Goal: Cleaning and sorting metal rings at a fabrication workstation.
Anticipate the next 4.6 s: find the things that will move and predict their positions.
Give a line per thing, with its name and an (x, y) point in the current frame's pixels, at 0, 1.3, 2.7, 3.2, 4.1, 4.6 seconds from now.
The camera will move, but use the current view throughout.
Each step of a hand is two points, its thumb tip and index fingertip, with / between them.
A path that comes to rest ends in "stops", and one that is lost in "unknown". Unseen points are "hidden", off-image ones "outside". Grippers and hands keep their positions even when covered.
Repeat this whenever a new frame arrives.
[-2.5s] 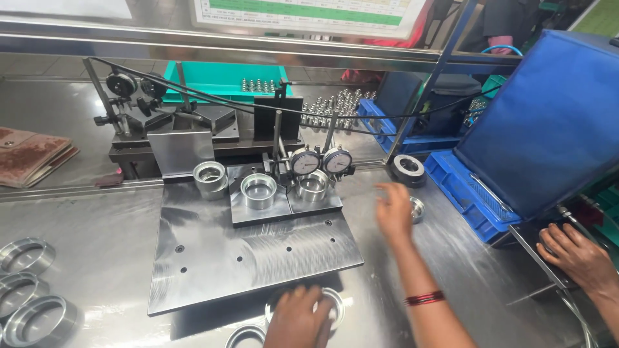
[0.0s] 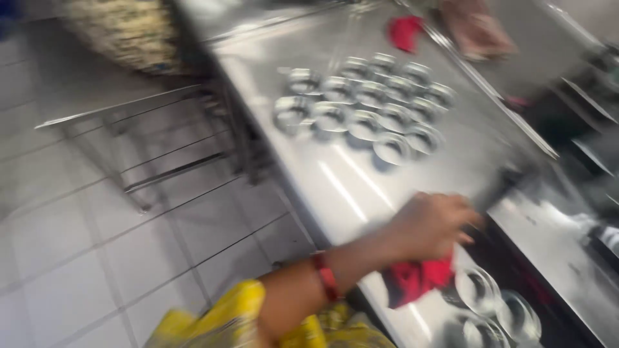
red wiping cloth: (421, 276) outside outside outside outside outside
shiny metal ring: (477, 290) (479, 315) outside outside (448, 249) (448, 249)
shiny metal ring: (481, 333) (481, 333) (481, 333) (481, 333) (481, 333) outside
left hand: (468, 245)/(477, 225) (475, 332)/(471, 317) outside outside outside outside
right hand: (521, 345)/(505, 322) outside outside outside outside outside

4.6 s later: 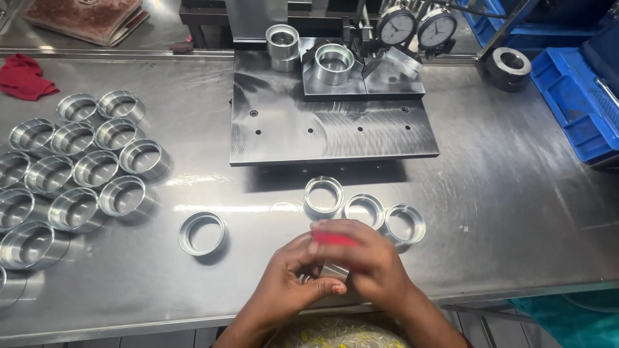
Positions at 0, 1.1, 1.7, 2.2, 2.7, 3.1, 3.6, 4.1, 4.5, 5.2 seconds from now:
red wiping cloth: (334, 239) (373, 260) (373, 243) (341, 248) (350, 236) (410, 266) (385, 237) (401, 236) (373, 260) (402, 286)
shiny metal ring: (330, 266) (328, 249) (246, 241) stops
shiny metal ring: (323, 196) (323, 196) (323, 196) (328, 262) (343, 259) (363, 239) (324, 231) (279, 210) stops
left hand: (343, 290)/(343, 264) (324, 265)/(328, 215) (296, 240)/(310, 201) (343, 276)/(340, 260) (353, 285)/(330, 271) (331, 255)/(342, 240) (345, 237)/(327, 193) (347, 286)/(345, 271) (362, 293)/(348, 282) (348, 280)/(349, 265)
right hand: (331, 262)/(312, 243) (364, 278)/(345, 242) (371, 257)/(360, 217) (344, 257)/(325, 230) (342, 251)/(328, 223) (392, 270)/(376, 236) (369, 244)/(370, 212) (406, 243)/(395, 194) (365, 263)/(341, 237) (388, 272)/(367, 240)

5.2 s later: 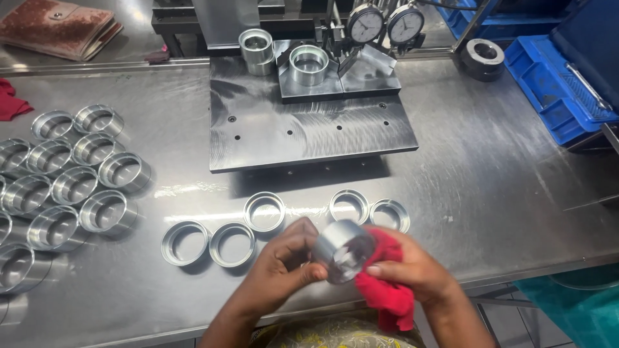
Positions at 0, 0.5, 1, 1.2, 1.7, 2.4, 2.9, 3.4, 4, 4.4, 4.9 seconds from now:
red wiping cloth: (387, 280) (365, 274) (380, 227) (388, 235) (370, 241) (389, 274) (362, 276) (364, 272) (415, 244) (377, 243) (393, 258)
shiny metal ring: (343, 250) (327, 256) (279, 248) stops
shiny metal ring: (348, 207) (348, 207) (346, 212) (345, 218) (359, 255) (351, 240) (337, 241) (329, 224) (297, 205) stops
shiny metal ring: (389, 217) (389, 217) (389, 217) (389, 217) (389, 217) (389, 217) (389, 217) (389, 217) (375, 229) (371, 262) (360, 252)
left hand: (331, 278)/(333, 264) (338, 288)/(335, 227) (319, 258)/(336, 221) (332, 241)/(341, 230) (363, 282)/(355, 268) (335, 265)/(335, 255) (304, 243)/(327, 207) (335, 221)/(336, 196) (361, 249)/(368, 246) (374, 277)/(371, 268) (365, 280)/(348, 269)
right hand: (372, 268)/(351, 238) (362, 281)/(348, 258) (390, 237)/(374, 197) (406, 240)/(381, 205) (351, 250)/(339, 230) (382, 257)/(365, 226) (358, 270)/(354, 253) (369, 266)/(359, 242) (411, 256)/(411, 220) (377, 256)/(358, 231) (360, 251)/(344, 223)

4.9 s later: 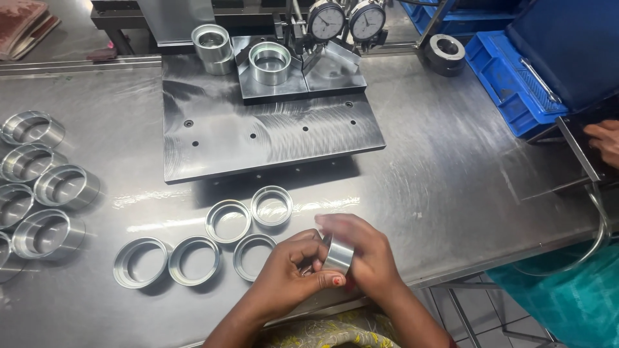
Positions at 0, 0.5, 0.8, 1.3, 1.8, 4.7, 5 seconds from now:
red wiping cloth: (371, 258) (390, 275) (365, 282) (346, 261) (310, 237) (328, 253) (304, 246)
shiny metal ring: (194, 262) (194, 262) (194, 262) (194, 262) (184, 277) hidden hidden
shiny metal ring: (228, 221) (228, 221) (228, 221) (228, 221) (214, 228) hidden hidden
shiny metal ring: (254, 258) (254, 258) (254, 258) (237, 262) hidden hidden hidden
shiny metal ring: (337, 255) (345, 237) (314, 245) (299, 244) (273, 253) hidden hidden
left hand: (342, 283)/(325, 272) (311, 243)/(327, 219) (291, 220)/(316, 198) (314, 265)/(303, 222) (264, 258)/(252, 229) (74, 270)/(42, 244) outside
right hand: (337, 251)/(319, 224) (369, 272)/(365, 243) (347, 271)/(348, 254) (334, 260)/(327, 226) (306, 262)/(286, 209) (309, 273)/(293, 262) (308, 263)/(292, 260)

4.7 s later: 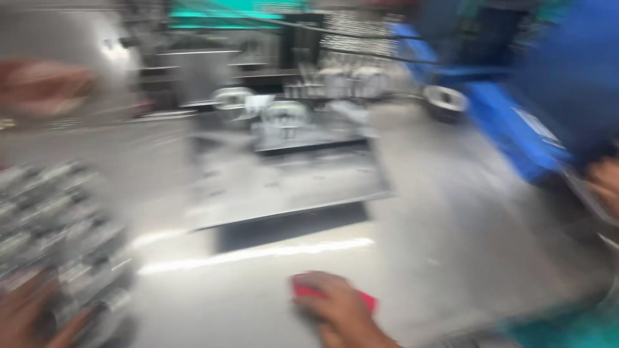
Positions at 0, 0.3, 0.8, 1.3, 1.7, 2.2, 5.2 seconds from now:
red wiping cloth: (334, 295) (310, 288) (297, 283) (296, 282) (281, 288) (280, 285) (326, 232)
left hand: (85, 311)/(60, 284) outside outside (108, 319)/(55, 283) (89, 318)/(59, 275) (86, 316)/(54, 277) unknown
right hand: (315, 316)/(299, 304) (314, 306)/(298, 302) (301, 302)/(289, 293) (292, 296)/(293, 276) (279, 313)/(276, 304) (278, 303)/(276, 304) (335, 245)/(336, 224)

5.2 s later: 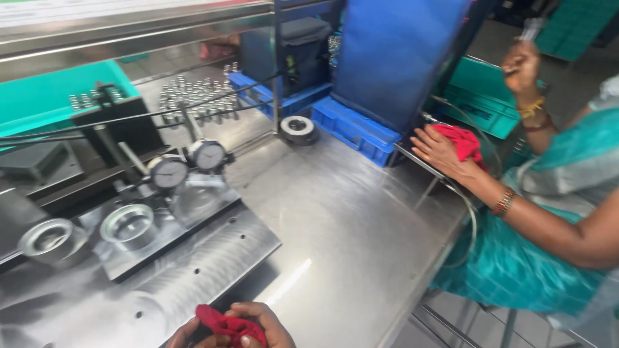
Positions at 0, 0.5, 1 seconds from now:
red wiping cloth: (230, 327) (236, 345) outside
right hand: (244, 336)/(238, 309) (385, 224)/(369, 214) (316, 322)/(303, 312)

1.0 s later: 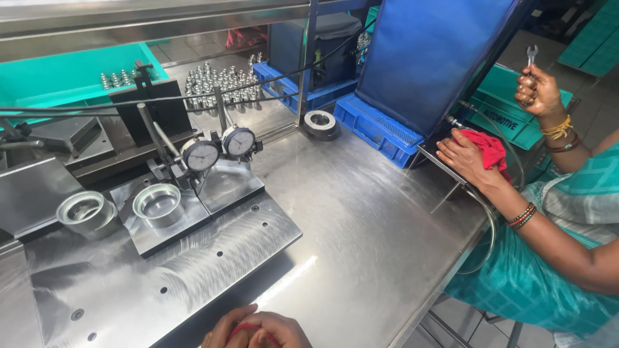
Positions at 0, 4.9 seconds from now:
left hand: (265, 328)/(249, 336) outside

